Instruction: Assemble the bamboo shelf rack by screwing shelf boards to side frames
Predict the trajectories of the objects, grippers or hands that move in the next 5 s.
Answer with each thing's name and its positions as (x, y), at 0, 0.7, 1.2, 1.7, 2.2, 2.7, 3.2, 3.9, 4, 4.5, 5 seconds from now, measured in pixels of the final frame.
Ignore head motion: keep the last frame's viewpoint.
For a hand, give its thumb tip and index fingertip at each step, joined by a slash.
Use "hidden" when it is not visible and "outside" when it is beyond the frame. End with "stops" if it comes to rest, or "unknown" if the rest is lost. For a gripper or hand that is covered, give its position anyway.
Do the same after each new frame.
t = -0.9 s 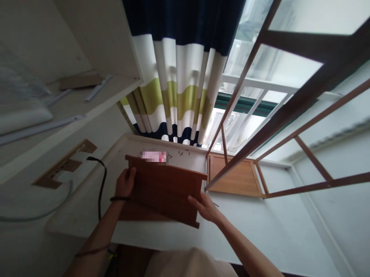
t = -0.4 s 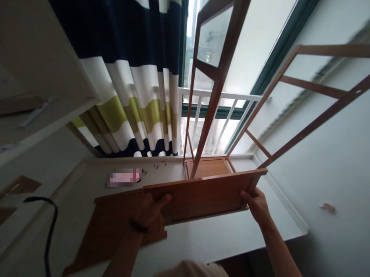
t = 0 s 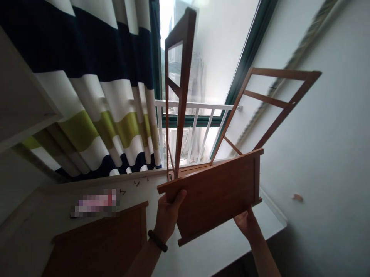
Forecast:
bamboo shelf board: (215, 195) (216, 187) (219, 190) (217, 190) (218, 179) (216, 171) (212, 165) (206, 162) (206, 161) (203, 159) (204, 158)
bamboo side frame: (176, 100) (173, 114) (173, 115) (174, 114) (175, 110) (174, 119) (174, 121) (174, 115) (172, 115) (161, 115) (153, 112)
left hand: (186, 190)/(186, 192) (177, 175)/(174, 160) (181, 174)/(178, 168) (177, 180)/(177, 166) (176, 182)/(178, 173) (175, 180)/(178, 172) (177, 183)/(177, 173) (170, 174)/(172, 166) (166, 166)/(166, 158) (172, 140)/(170, 137) (170, 136)/(169, 134)
right hand: (248, 200)/(240, 192) (243, 185)/(237, 182) (244, 184)/(239, 183) (242, 182)/(238, 181) (246, 175)/(240, 173) (244, 165)/(239, 162) (234, 160)/(231, 158) (227, 159)/(224, 157) (227, 159)/(224, 157) (227, 155)/(223, 154) (230, 155)/(228, 155)

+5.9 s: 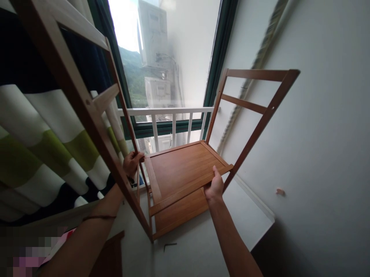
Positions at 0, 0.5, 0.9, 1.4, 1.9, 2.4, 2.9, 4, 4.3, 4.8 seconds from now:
bamboo side frame: (113, 123) (115, 124) (118, 125) (109, 126) (111, 127) (108, 126) (116, 124) (125, 127) stops
right hand: (213, 166)/(210, 164) (214, 165)/(209, 163) (210, 171)/(206, 169) (204, 175)/(206, 175) (218, 172)/(215, 171) (222, 170)/(220, 162) (225, 174)/(225, 173) (230, 177)/(230, 174) stops

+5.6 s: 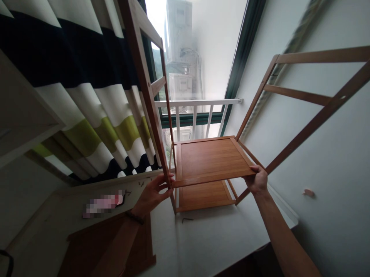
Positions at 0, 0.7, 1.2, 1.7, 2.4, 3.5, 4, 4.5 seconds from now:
left hand: (173, 190)/(173, 177) (175, 188)/(173, 175) (176, 188)/(173, 175) (176, 188)/(174, 176) (176, 190)/(174, 176) (145, 188)/(143, 185) (137, 196)/(133, 193) unknown
right hand: (251, 167)/(252, 165) (249, 167)/(249, 165) (246, 168)/(246, 166) (245, 170)/(247, 169) (245, 171)/(247, 170) (233, 174)/(234, 171) (239, 171)/(238, 164) (237, 172)/(237, 164)

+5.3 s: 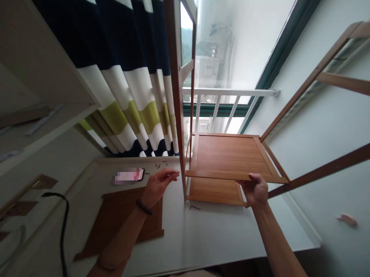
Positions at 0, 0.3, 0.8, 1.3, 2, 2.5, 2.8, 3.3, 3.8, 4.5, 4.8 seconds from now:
bamboo shelf board: (230, 156) (231, 156) (230, 160) (234, 158) (236, 161) (235, 162) (237, 162) (236, 160) (235, 161) (234, 156) (233, 156)
bamboo side frame: (185, 96) (185, 96) (185, 96) (185, 96) (185, 96) (204, 101) (204, 100) (205, 98) (204, 98) stops
small dark screw: (178, 173) (181, 173) (182, 177) (188, 178) (194, 179) (194, 181) (195, 183) (194, 182) (195, 184) hidden hidden
left hand: (177, 176)/(178, 174) (181, 175)/(180, 173) (180, 181)/(183, 176) (187, 185)/(188, 178) (194, 190)/(197, 187) (195, 191)/(199, 183) (195, 191)/(196, 174) (196, 188)/(194, 182) (196, 190)/(199, 191) (193, 211)/(192, 206) (192, 213)/(192, 206)
right hand: (250, 175)/(251, 174) (255, 175)/(257, 176) (255, 181)/(256, 179) (259, 177)/(260, 176) (263, 178)/(266, 177) (261, 180)/(263, 177) (262, 180)/(264, 177) (264, 178)/(264, 175) (262, 177)/(264, 174) (260, 175)/(260, 170) (260, 174)/(261, 171)

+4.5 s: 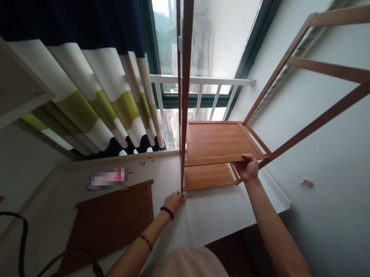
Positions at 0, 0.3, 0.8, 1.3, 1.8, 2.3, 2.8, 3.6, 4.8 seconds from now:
metal hex key: (187, 197) (183, 198) (172, 200) (158, 167) (159, 165) (159, 164) (163, 164) (167, 162) (169, 161)
left hand: (185, 201)/(183, 196) (184, 203)/(183, 197) (177, 200)/(176, 194) (166, 172)/(169, 168) (170, 170)/(173, 167) (170, 170)/(174, 168) (168, 165)/(169, 178) (168, 171)/(178, 162) (167, 162)/(175, 162)

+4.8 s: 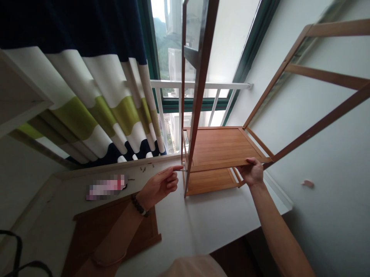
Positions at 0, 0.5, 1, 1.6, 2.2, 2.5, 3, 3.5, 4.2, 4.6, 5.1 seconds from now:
left hand: (173, 169)/(181, 169) (174, 175)/(173, 177) (172, 176)/(179, 172) (173, 174)/(175, 170) (175, 170)/(172, 163) (174, 173)/(171, 173) (171, 177)/(175, 171) (173, 173)/(175, 169) (175, 172)/(173, 169) (175, 173)/(173, 170) (173, 174)/(174, 169)

